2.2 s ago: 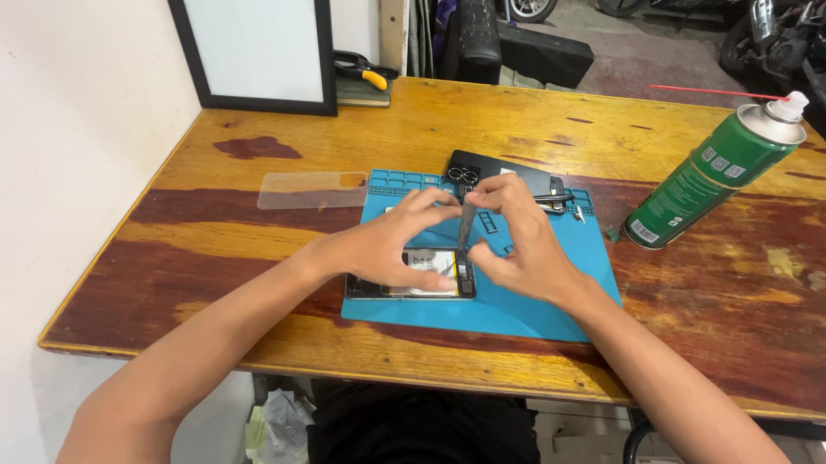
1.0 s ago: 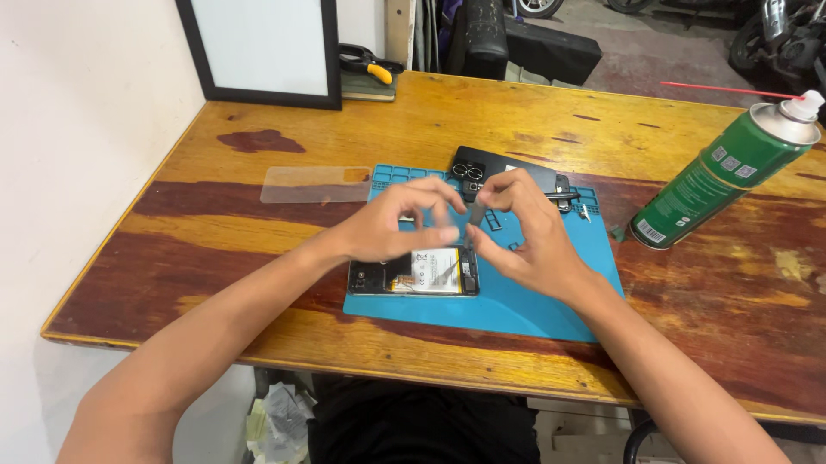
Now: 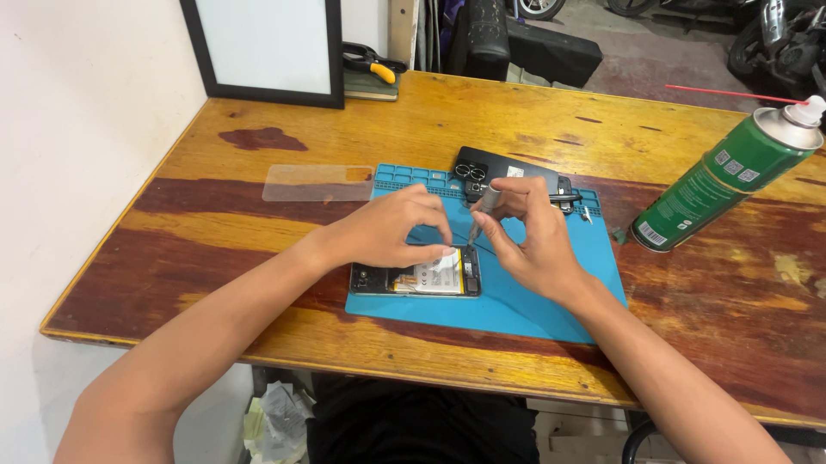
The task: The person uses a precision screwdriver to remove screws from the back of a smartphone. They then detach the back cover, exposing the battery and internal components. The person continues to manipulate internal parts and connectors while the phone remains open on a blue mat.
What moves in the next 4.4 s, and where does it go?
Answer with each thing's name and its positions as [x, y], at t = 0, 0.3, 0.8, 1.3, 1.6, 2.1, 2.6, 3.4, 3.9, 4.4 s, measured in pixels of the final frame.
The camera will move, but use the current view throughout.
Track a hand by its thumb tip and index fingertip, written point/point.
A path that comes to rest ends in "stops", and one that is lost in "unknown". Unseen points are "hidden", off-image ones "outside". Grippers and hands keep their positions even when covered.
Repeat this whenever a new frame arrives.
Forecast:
gray precision screwdriver: [483, 213] [482, 213] [481, 215] [480, 212] [495, 217] [486, 220] [482, 228] [489, 233] stops
left hand: [447, 258]/[443, 248] [445, 258]/[441, 250] [443, 257]/[438, 249] [417, 299]/[435, 237] [421, 306]/[443, 238] [418, 301]/[438, 240] [416, 301]/[434, 240] [449, 254]/[453, 243] [453, 271]/[468, 250] [448, 259]/[482, 206]
right hand: [479, 218]/[500, 183] [477, 218]/[497, 185] [467, 232]/[495, 187] [470, 226]/[492, 182] [485, 219]/[509, 179] [477, 230]/[498, 191] [467, 244]/[491, 204] [487, 258]/[502, 226] stops

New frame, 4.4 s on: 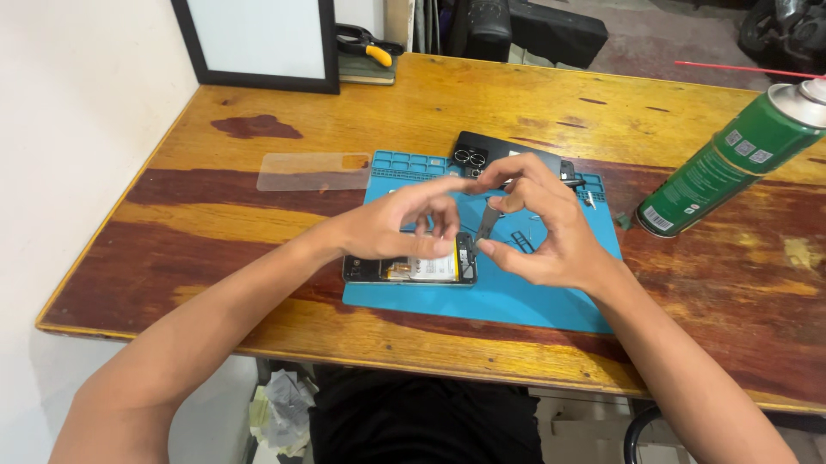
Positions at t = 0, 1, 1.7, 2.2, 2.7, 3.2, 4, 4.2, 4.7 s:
gray precision screwdriver: [487, 223] [485, 221] [492, 254] [481, 251] [478, 247] [485, 243] [470, 235] [479, 229] [482, 231]
left hand: [446, 250]/[481, 194] [454, 281]/[393, 247] [456, 269]/[434, 259] [467, 268]/[454, 256] [452, 252]/[471, 228] [470, 243]/[427, 234] [461, 213]/[437, 238] stops
right hand: [485, 245]/[506, 218] [470, 222]/[490, 197] [501, 230]/[533, 239] [489, 245]/[505, 243] [482, 247]/[501, 242] [486, 224]/[524, 228] [464, 247]/[478, 226] [465, 238]/[486, 213] [462, 240]/[494, 224]

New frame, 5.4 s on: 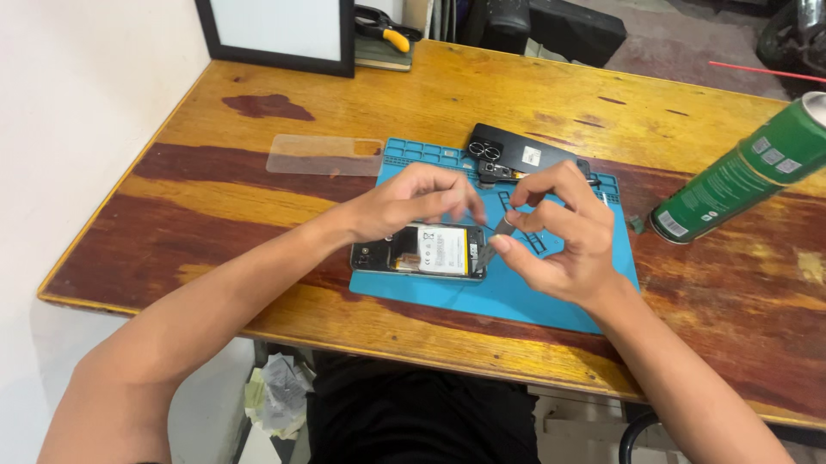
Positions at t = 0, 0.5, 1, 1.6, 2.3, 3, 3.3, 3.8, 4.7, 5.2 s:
gray precision screwdriver: [496, 244] [492, 247] [497, 242] [495, 235] [522, 196] [474, 207] [470, 208] [452, 210] [452, 208] [459, 201]
opened smartphone with exposed battery: [418, 250] [418, 250] [418, 250] [418, 250] [443, 249] [464, 263] stops
left hand: [461, 197]/[457, 220] [473, 246]/[489, 247] [461, 225]/[461, 229] [470, 241]/[439, 245] [438, 284]/[452, 217] [423, 200]/[453, 197] [438, 201]/[461, 202] [450, 213]/[449, 213] [446, 179]/[468, 159] [456, 174]/[403, 195]
right hand: [490, 240]/[524, 234] [495, 240]/[520, 231] [494, 244]/[525, 235] [488, 244]/[521, 231] [519, 189]/[553, 171] [479, 206]/[501, 189] [472, 207]/[495, 194] [462, 218]/[467, 191] [458, 222]/[466, 197] [465, 210]/[480, 187]

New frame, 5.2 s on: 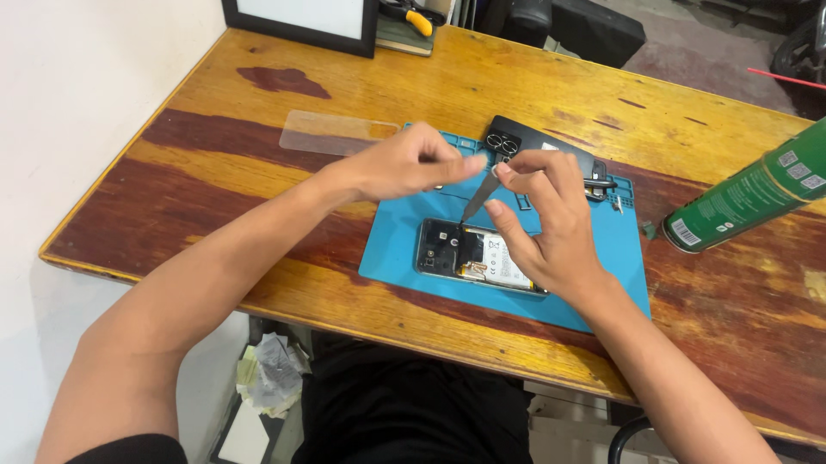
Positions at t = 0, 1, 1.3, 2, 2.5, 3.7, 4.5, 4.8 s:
gray precision screwdriver: [481, 195] [480, 209] [484, 232] [529, 193] [489, 235] [474, 242] stops
left hand: [478, 167]/[420, 185] [475, 152]/[418, 185] [477, 156]/[436, 193] [480, 237]/[481, 227] [467, 209]/[465, 205] [477, 204]/[475, 232] [466, 230]/[482, 226] [471, 234]/[479, 231]
right hand: [486, 204]/[505, 182] [490, 204]/[507, 197] [496, 216]/[517, 212] [559, 179]/[583, 179] [506, 221]/[530, 216] [486, 231]/[506, 231] [491, 228]/[518, 235] [488, 228]/[514, 235]

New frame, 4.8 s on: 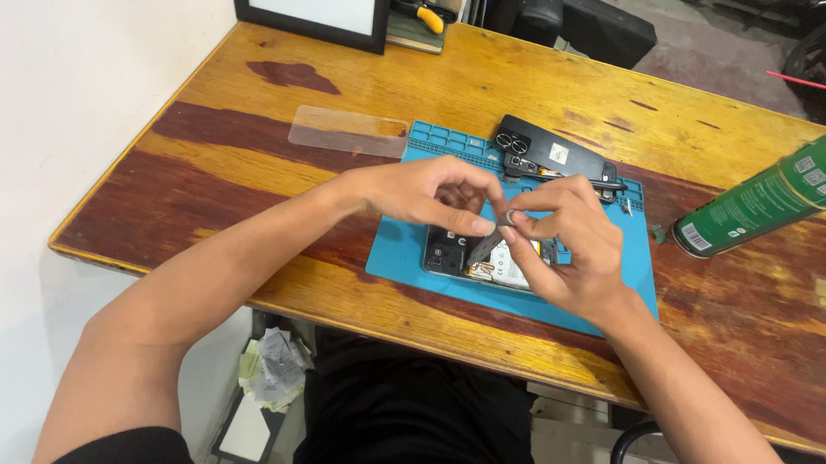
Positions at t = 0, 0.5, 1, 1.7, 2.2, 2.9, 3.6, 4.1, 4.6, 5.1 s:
gray precision screwdriver: [489, 242] [490, 242] [490, 242] [488, 233] [467, 240] [445, 234] [439, 228] [444, 229] [444, 237] [452, 235]
left hand: [484, 233]/[492, 231] [473, 266]/[441, 222] [463, 263]/[439, 220] [469, 230]/[426, 199] [472, 207]/[423, 196] [447, 208]/[460, 219] [430, 247]/[402, 215] [426, 249]/[417, 219] [422, 259]/[417, 227] [443, 243]/[430, 209]
right hand: [502, 227]/[529, 235] [499, 228]/[526, 239] [500, 227]/[528, 237] [510, 219]/[535, 228] [492, 228]/[512, 239] [454, 214]/[476, 214] [443, 222]/[467, 227] [459, 211]/[482, 219] [454, 218]/[480, 226] [459, 217]/[486, 225]

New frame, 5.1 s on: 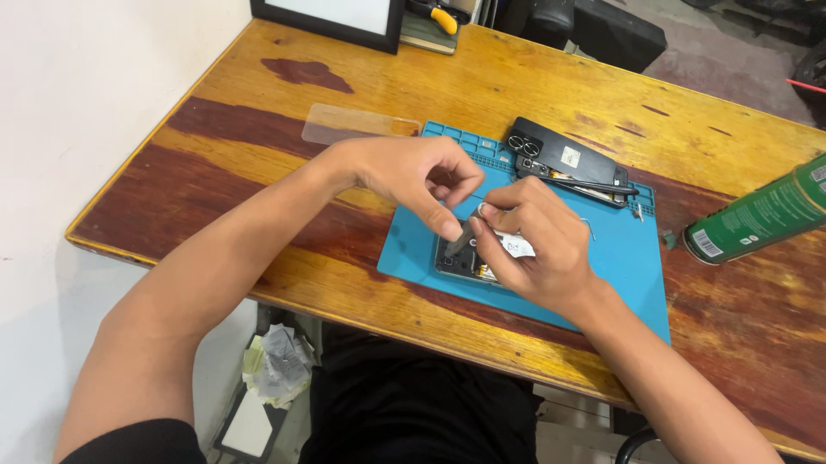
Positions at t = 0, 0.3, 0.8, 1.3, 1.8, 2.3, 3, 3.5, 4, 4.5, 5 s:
gray precision screwdriver: [465, 236] [479, 208] [483, 197] [479, 198] [474, 195] [476, 197] [478, 197] [481, 198] [489, 195] [489, 199] [535, 173]
left hand: [455, 244]/[441, 211] [462, 223]/[491, 211] [475, 207]/[482, 213] [473, 205]/[481, 212] [471, 201]/[458, 207] [465, 202]/[454, 206] [477, 190]/[420, 169] [464, 228]/[459, 222] [484, 214]/[434, 193] [469, 230]/[483, 205] [415, 267]/[411, 244]
right hand: [472, 219]/[498, 227] [491, 194]/[514, 205] [498, 180]/[517, 191] [495, 181]/[517, 193] [493, 183]/[507, 183] [491, 186]/[507, 187] [495, 187]/[509, 187] [495, 188]/[510, 189] [505, 185]/[522, 187] [504, 190]/[520, 189] [545, 164]/[567, 148]

